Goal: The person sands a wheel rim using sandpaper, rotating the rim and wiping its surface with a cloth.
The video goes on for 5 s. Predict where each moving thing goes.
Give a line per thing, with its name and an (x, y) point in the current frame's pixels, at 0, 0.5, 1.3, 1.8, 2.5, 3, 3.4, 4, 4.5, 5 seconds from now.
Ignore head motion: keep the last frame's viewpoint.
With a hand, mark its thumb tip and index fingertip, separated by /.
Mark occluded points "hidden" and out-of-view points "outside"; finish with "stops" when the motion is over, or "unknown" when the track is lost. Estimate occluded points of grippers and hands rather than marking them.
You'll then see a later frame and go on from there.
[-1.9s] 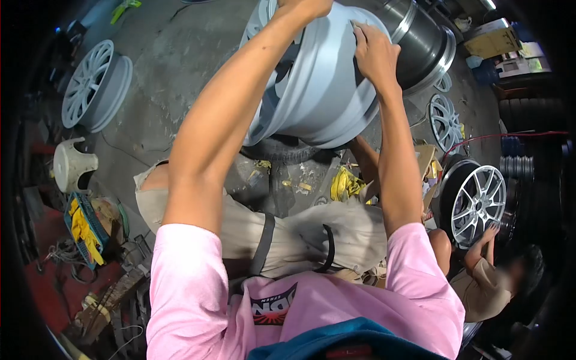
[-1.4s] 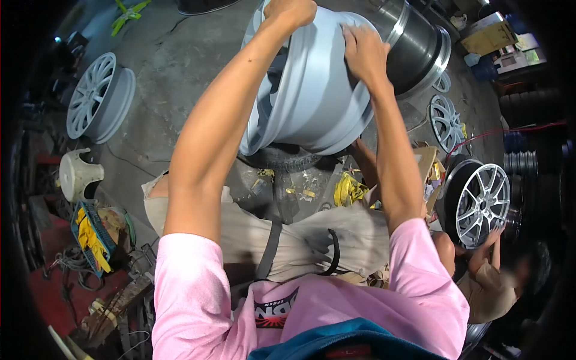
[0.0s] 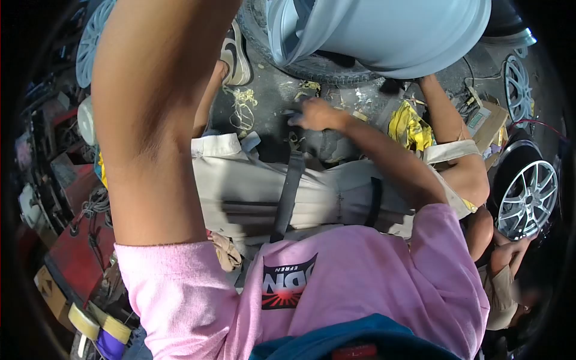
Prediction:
light gray wheel rim: hidden outside (373, 1) (373, 1) (373, 1) (373, 1) (373, 1) outside outside outside
yellow-backed sandpaper piece: hidden hidden hidden hidden hidden (300, 92) (424, 156) outside hidden hidden

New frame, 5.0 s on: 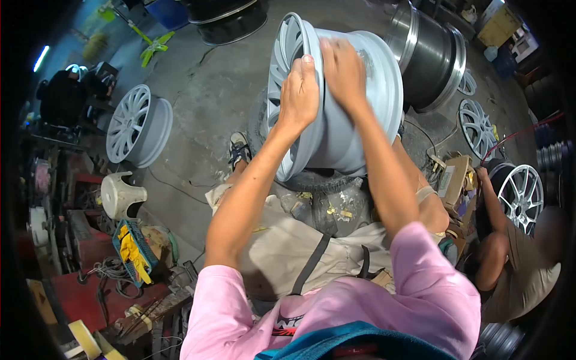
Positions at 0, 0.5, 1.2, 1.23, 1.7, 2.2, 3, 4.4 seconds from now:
yellow-backed sandpaper piece: (331, 43) (321, 24) (315, 32) (313, 60) (334, 27) (381, 55) (379, 174) (368, 114)
left hand: (307, 55)/(313, 70) (306, 54)/(313, 72) (271, 51)/(315, 68) (266, 51)/(314, 65) (317, 84)/(301, 94) (280, 110)/(272, 107) (278, 136)/(273, 121) (289, 113)/(274, 128)
right hand: (323, 52)/(324, 51) (325, 29)/(325, 33) (299, 50)/(298, 44) (300, 74)/(300, 63) (328, 30)/(329, 32) (380, 68)/(378, 62) (378, 185)/(376, 176) (379, 122)/(378, 107)

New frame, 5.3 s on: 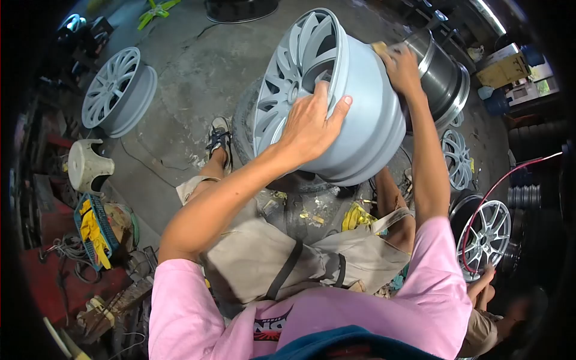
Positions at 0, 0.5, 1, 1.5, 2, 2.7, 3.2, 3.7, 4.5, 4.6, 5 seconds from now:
light gray wheel rim: (331, 101) (333, 102) (339, 108) (361, 120) (352, 107) (353, 104) (358, 108) (364, 114) (364, 128) (362, 125) (366, 129)
yellow-backed sandpaper piece: (381, 49) (395, 98) (397, 107) (387, 187) (384, 169) (365, 36) (351, 22) (343, 47) (370, 48) (366, 47) (397, 88)
left hand: (349, 103)/(326, 101) (347, 107)/(327, 99) (345, 111)/(326, 97) (348, 97)/(340, 75) (380, 166)/(373, 156) (343, 93)/(332, 91) (327, 86)/(330, 97) (321, 87)/(340, 97) (347, 100)/(334, 94) (340, 98)/(329, 94) (342, 99)/(333, 94)
right hand: (383, 57)/(383, 55) (397, 102)/(397, 91) (402, 118)/(397, 108) (390, 190)/(382, 191) (387, 171)/(379, 168) (358, 35)/(357, 41) (345, 25)/(340, 26) (339, 58)/(339, 46) (362, 50)/(362, 52) (352, 59)/(353, 55) (387, 98)/(392, 90)

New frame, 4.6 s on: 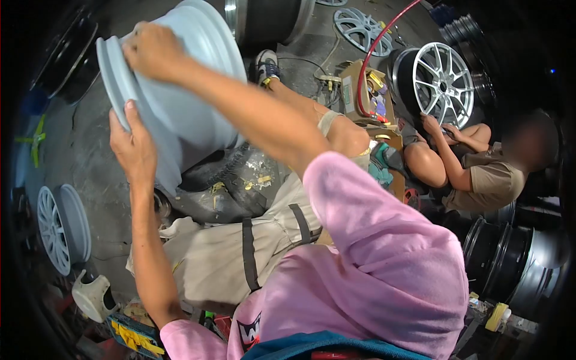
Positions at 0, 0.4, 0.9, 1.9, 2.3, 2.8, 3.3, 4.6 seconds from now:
light gray wheel rim: (176, 94) (185, 92) (185, 93) (180, 95) (174, 97) (171, 95) (164, 99) (168, 95)
yellow-backed sandpaper piece: (137, 31) (190, 27) (205, 35) (217, 52) (197, 7) (256, 156) (253, 130) (261, 105)
left hand: (131, 103)/(132, 103) (132, 101)/(135, 99) (133, 104)/(135, 100) (110, 125)/(116, 124) (131, 142)/(127, 131) (136, 147)/(135, 142) (134, 153)/(132, 150) (137, 149)/(137, 154)
right hand: (132, 53)/(136, 47) (188, 45)/(188, 34) (202, 50)/(200, 40) (221, 67)/(214, 54) (198, 17)/(196, 11) (259, 163)/(254, 151) (254, 131)/(257, 139) (254, 108)/(253, 117)

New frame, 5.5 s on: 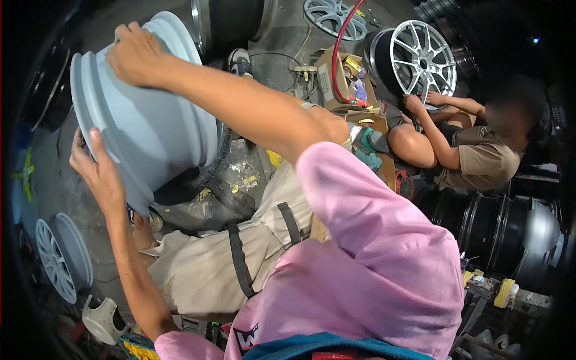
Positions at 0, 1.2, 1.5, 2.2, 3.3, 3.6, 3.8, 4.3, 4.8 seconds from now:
light gray wheel rim: (146, 110) (120, 118) (121, 119) (124, 121) (145, 111) (148, 109) (155, 111) (146, 108) (157, 104)
yellow-backed sandpaper piece: (117, 43) (138, 30) (112, 100) (140, 42) (234, 171) (230, 138) (219, 160) (214, 162) (224, 102)
left hand: (89, 130)/(80, 129) (108, 126)/(119, 138) (102, 130)/(114, 142) (115, 131)/(118, 142) (82, 146)/(91, 144) (118, 156)/(121, 151) (116, 156)/(121, 153) (123, 164)/(125, 162) (134, 176)/(133, 172)
right hand: (111, 60)/(116, 56) (135, 37)/(139, 34) (123, 118)/(106, 109) (148, 53)/(146, 45) (235, 178)/(232, 172) (227, 143)/(230, 146) (221, 163)/(217, 163) (213, 162)/(222, 169) (226, 101)/(232, 118)

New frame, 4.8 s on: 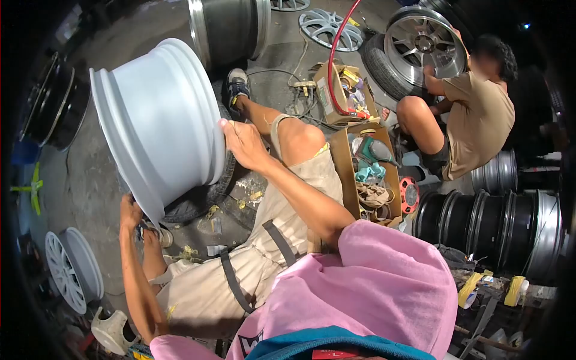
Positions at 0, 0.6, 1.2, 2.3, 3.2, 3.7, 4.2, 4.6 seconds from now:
light gray wheel rim: (160, 128) (151, 135) (151, 138) (154, 137) (157, 139) (153, 141) (155, 144) (142, 153)
yellow-backed sandpaper piece: (222, 124) (169, 100) (126, 120) (89, 110) (158, 75) (154, 142) (177, 74) (230, 146)
left hand: (142, 196)/(141, 191) (94, 172)/(100, 171) (97, 149)/(108, 143) (88, 159)/(111, 142) (125, 141)/(119, 139) (108, 148)/(114, 145) (112, 144)/(118, 147) (102, 152)/(115, 161)
right hand: (223, 124)/(231, 140) (163, 114)/(158, 99) (125, 135)/(119, 127) (89, 130)/(91, 130) (159, 90)/(157, 83) (158, 153)/(145, 144) (184, 89)/(181, 74) (233, 158)/(224, 144)

